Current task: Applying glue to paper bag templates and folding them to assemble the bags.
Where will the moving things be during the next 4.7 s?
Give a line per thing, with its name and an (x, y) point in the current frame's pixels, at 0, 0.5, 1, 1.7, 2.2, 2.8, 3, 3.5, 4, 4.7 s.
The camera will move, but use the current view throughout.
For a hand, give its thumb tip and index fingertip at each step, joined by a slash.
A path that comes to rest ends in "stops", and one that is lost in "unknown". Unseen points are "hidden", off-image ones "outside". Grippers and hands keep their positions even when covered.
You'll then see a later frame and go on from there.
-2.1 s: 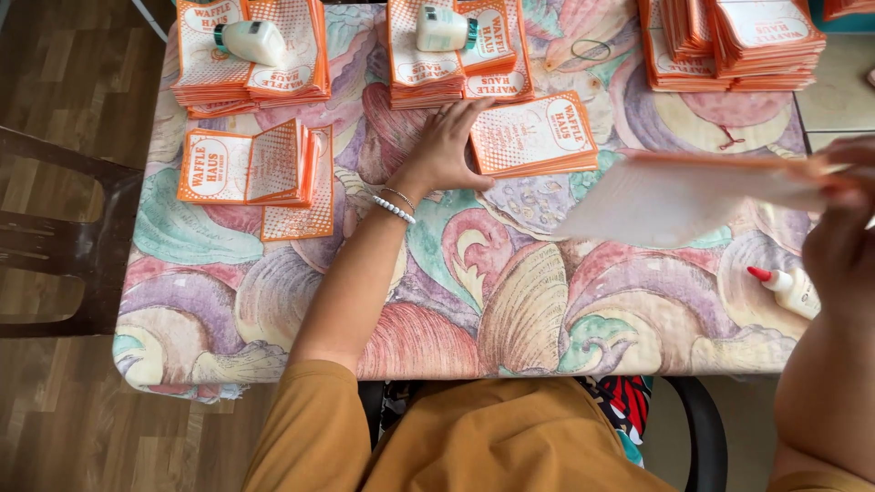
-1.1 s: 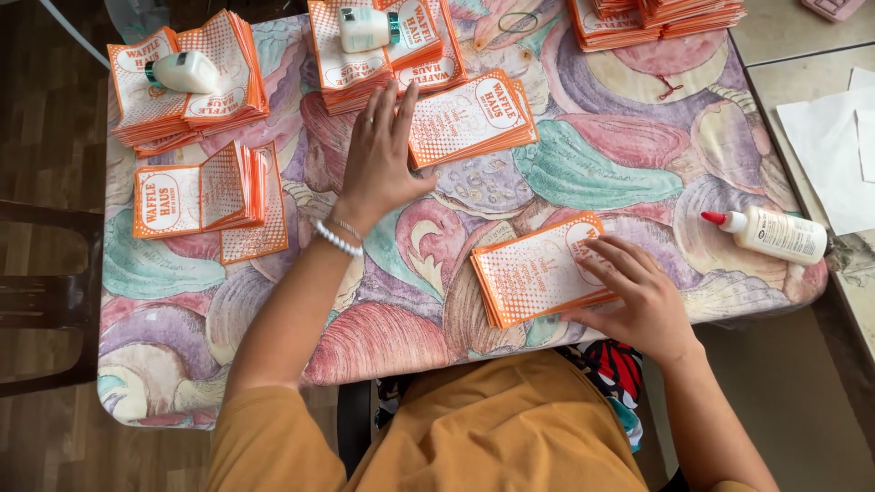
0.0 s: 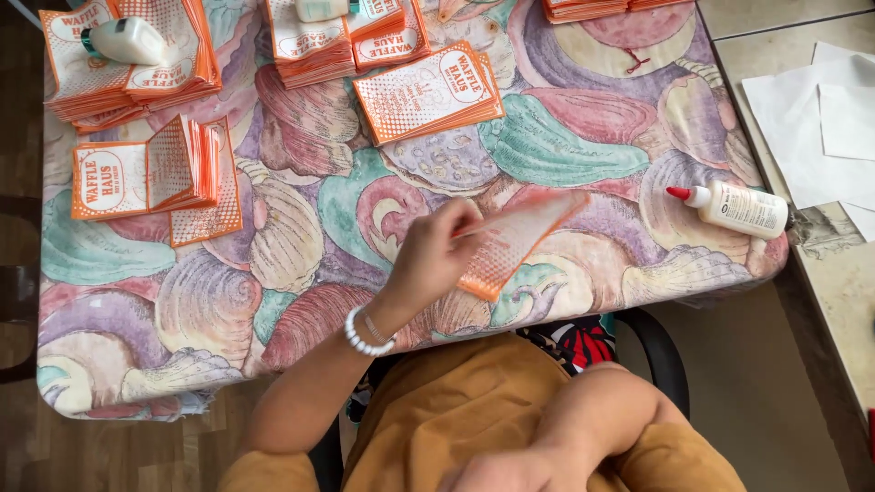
Waffle Haus paper bag template: (517, 238) (408, 218) (414, 225) (448, 181) (489, 182) (509, 176) (506, 178) (508, 180) (531, 192) (609, 161)
Waffle Haus paper bag template: hidden (329, 198) (319, 243) (327, 221) (321, 215) stops
Waffle Haus paper bag template: hidden hidden hidden hidden (442, 200) (460, 210) (457, 210) (460, 209) (476, 209) (487, 198)
Waffle Haus paper bag template: hidden hidden hidden hidden hidden (462, 202) (459, 202) (459, 199) (492, 198) (550, 172)
left hand: (483, 237)/(476, 228) (406, 244)/(376, 224) (371, 248)/(368, 248) (381, 257)/(382, 206) (390, 265)/(408, 228) (351, 277)/(376, 247) (346, 273)/(372, 242) (383, 269)/(397, 224) (383, 259)/(391, 211) (485, 229)/(492, 180)
right hand: (531, 368)/(524, 352) (445, 293)/(504, 233) (446, 231)/(452, 198) (473, 210)/(478, 205) (516, 201)/(525, 211) (537, 205)/(544, 214) (534, 208)/(549, 226) (535, 210)/(557, 236) (568, 193)/(570, 195) (644, 181)/(645, 191)

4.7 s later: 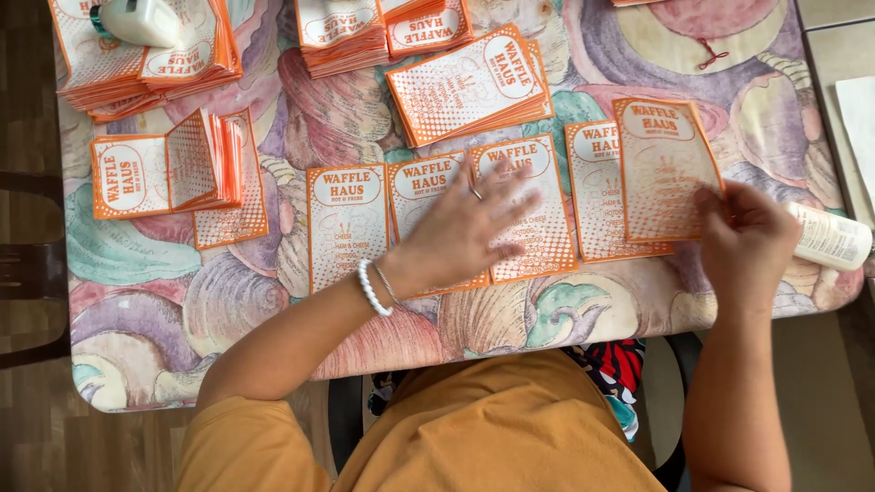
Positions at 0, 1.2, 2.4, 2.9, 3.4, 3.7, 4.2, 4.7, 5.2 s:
Waffle Haus paper bag template: (667, 169) (743, 196) (669, 226) (669, 226) (669, 226) (669, 226) (692, 216) (722, 229) (670, 240)
small red knotted band: (711, 56) (711, 56) (708, 53) (786, 106) (868, 163) outside stops
left hand: (523, 244)/(534, 188) (428, 149)/(439, 68) (631, 339)/(651, 332) (506, 484)/(548, 484) (610, 355)/(609, 340) (615, 365)/(643, 295) (634, 355)/(650, 280) (644, 290)/(703, 270) (567, 316)/(610, 287)
right hand: (705, 193)/(704, 204) (760, 235)/(792, 217) (729, 79)/(729, 54) (786, 37)/(782, 28) unknown

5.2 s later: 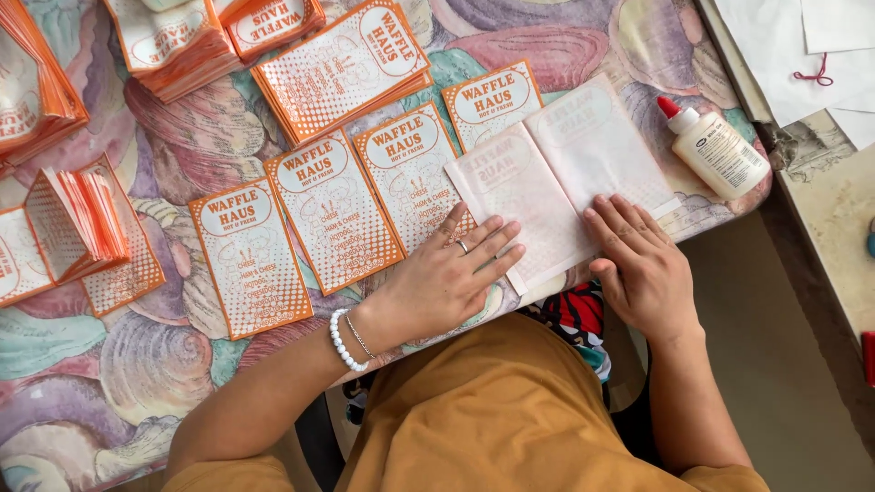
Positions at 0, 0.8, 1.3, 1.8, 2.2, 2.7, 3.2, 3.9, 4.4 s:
white glue bottle with red tip: (718, 152) (712, 147) (795, 148) (700, 200) (633, 237) (638, 256) (645, 256) (655, 254) (685, 251)
left hand: (490, 285)/(525, 245) (505, 311)/(513, 262) (500, 315)/(508, 261) (509, 332)/(524, 260) (514, 334)/(523, 267) (513, 324)/(522, 271) (510, 311)/(521, 271) (510, 316)/(520, 261) (509, 316)/(521, 261)
right hand: (590, 264)/(586, 207) (719, 198)/(720, 141) (778, 158)/(809, 143) outside (617, 256)/(640, 233) (592, 272)/(624, 255) (597, 252)/(616, 266) (616, 243)/(624, 267) (645, 241)/(658, 252)

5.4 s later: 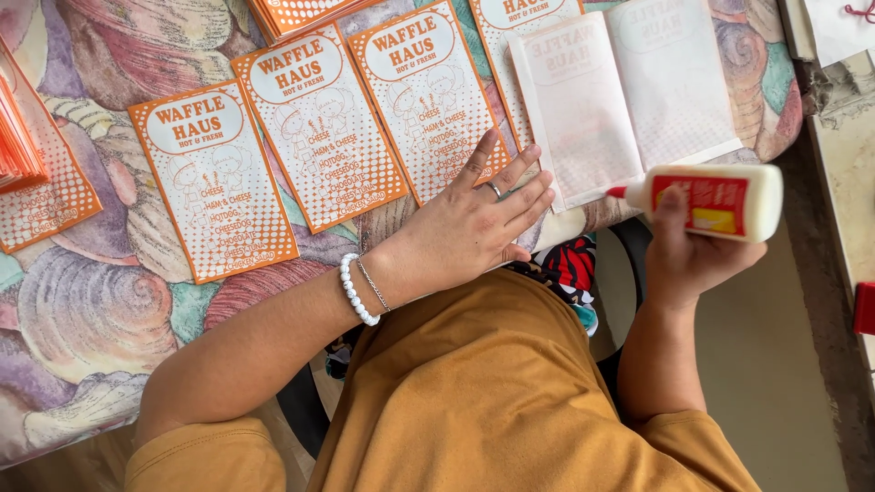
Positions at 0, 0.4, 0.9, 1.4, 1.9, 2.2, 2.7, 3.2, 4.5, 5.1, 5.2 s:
white glue bottle with red tip: (706, 201) (716, 200) (739, 194) (848, 226) (842, 217) (819, 200) (679, 218) (634, 219) (648, 215) (701, 199) (744, 176)
Waffle Haus paper bag template: (623, 98) (623, 98) (623, 98) (622, 100) (605, 96) (572, 85) (569, 94) stops
left hand: (528, 259)/(552, 193) (537, 255)/(551, 193) (550, 253)/(550, 196) (584, 182)/(606, 147) (557, 149)/(606, 109) (564, 193)/(577, 128) (551, 200)/(562, 168) (537, 204)/(551, 168) stops
right hand: (681, 184)/(690, 203) (690, 183)/(698, 197) (714, 173)/(721, 192) (845, 215)/outside (833, 205)/(842, 211) (806, 186)/(825, 187) (619, 210)/(668, 204) (598, 210)/(623, 208) (612, 199)/(645, 205) (674, 179)/(723, 184) (713, 152)/(745, 160)

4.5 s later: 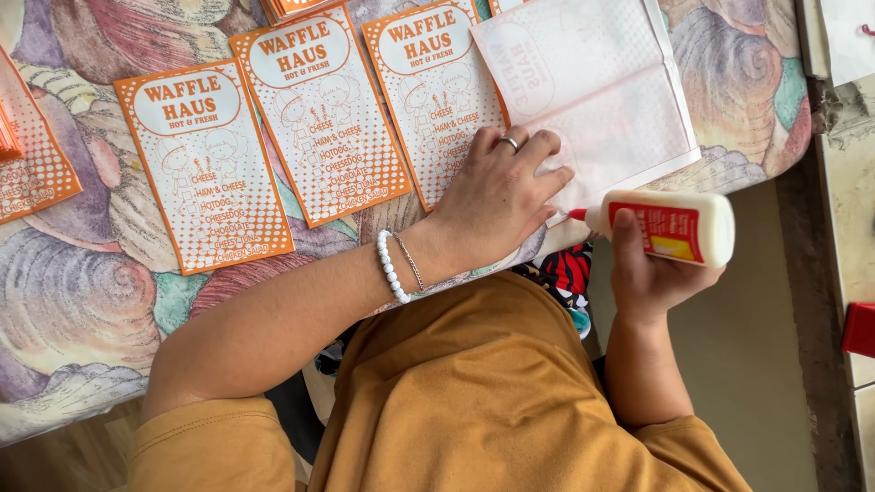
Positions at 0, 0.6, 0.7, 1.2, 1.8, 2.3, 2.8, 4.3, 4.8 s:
white glue bottle with red tip: (662, 225) (715, 212) (761, 192) (772, 190) (788, 182) (815, 172) (866, 183) (778, 157) (864, 187)
Waffle Haus paper bag template: (585, 89) (585, 89) (585, 89) (585, 89) (585, 89) (585, 89) (591, 89) (609, 162) (596, 154)
left hand: (554, 212)/(562, 178) (549, 213)/(565, 176) (548, 212)/(563, 176) (548, 213)/(565, 175) (552, 211)/(569, 173) (553, 212)/(568, 178) (554, 209)/(556, 182) (544, 164)/(569, 162) (546, 180)/(563, 169)
right hand: (626, 207)/(658, 214) (689, 190)/(738, 199) (732, 165)/(763, 176) (743, 167)/(783, 176) (759, 154)/(776, 169) (789, 145)/(806, 152) (848, 154)/(852, 170) (762, 207)/(855, 206) (832, 257)/outside

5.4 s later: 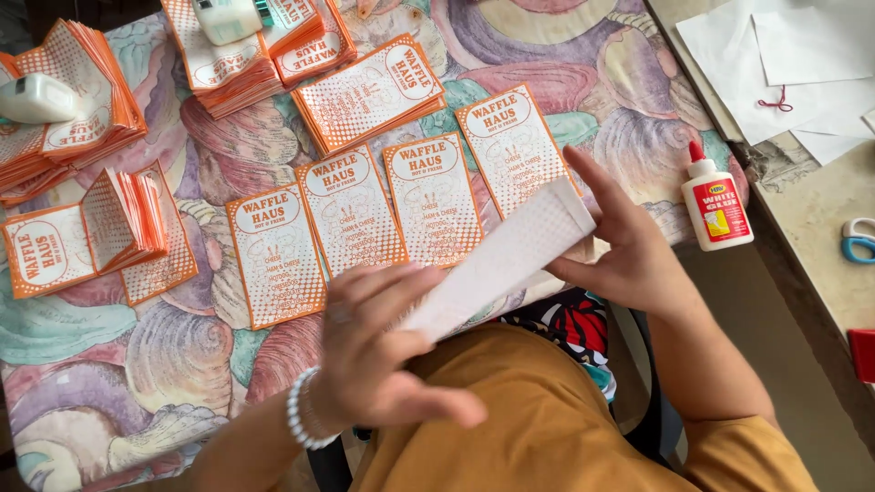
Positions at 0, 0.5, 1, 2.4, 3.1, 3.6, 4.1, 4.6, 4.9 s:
Waffle Haus paper bag template: (499, 260) (513, 336) (521, 265) (525, 258) (517, 265) (517, 262) (542, 258) (542, 243) (551, 238)
left hand: (483, 426)/(423, 344) (524, 307)/(533, 271) (463, 265)/(463, 267) (473, 262)/(473, 260) (461, 267)/(465, 264) (417, 274)/(405, 233) (450, 250)/(447, 248) (431, 243)/(426, 238) (429, 240)/(433, 236)
right hand: (546, 260)/(574, 154) (561, 281)/(517, 181) (579, 286)/(653, 150) (538, 254)/(564, 207) (554, 228)/(562, 237) (546, 249)/(606, 153) (595, 251)/(631, 142) (645, 210)/(719, 142) (665, 202)/(777, 134)

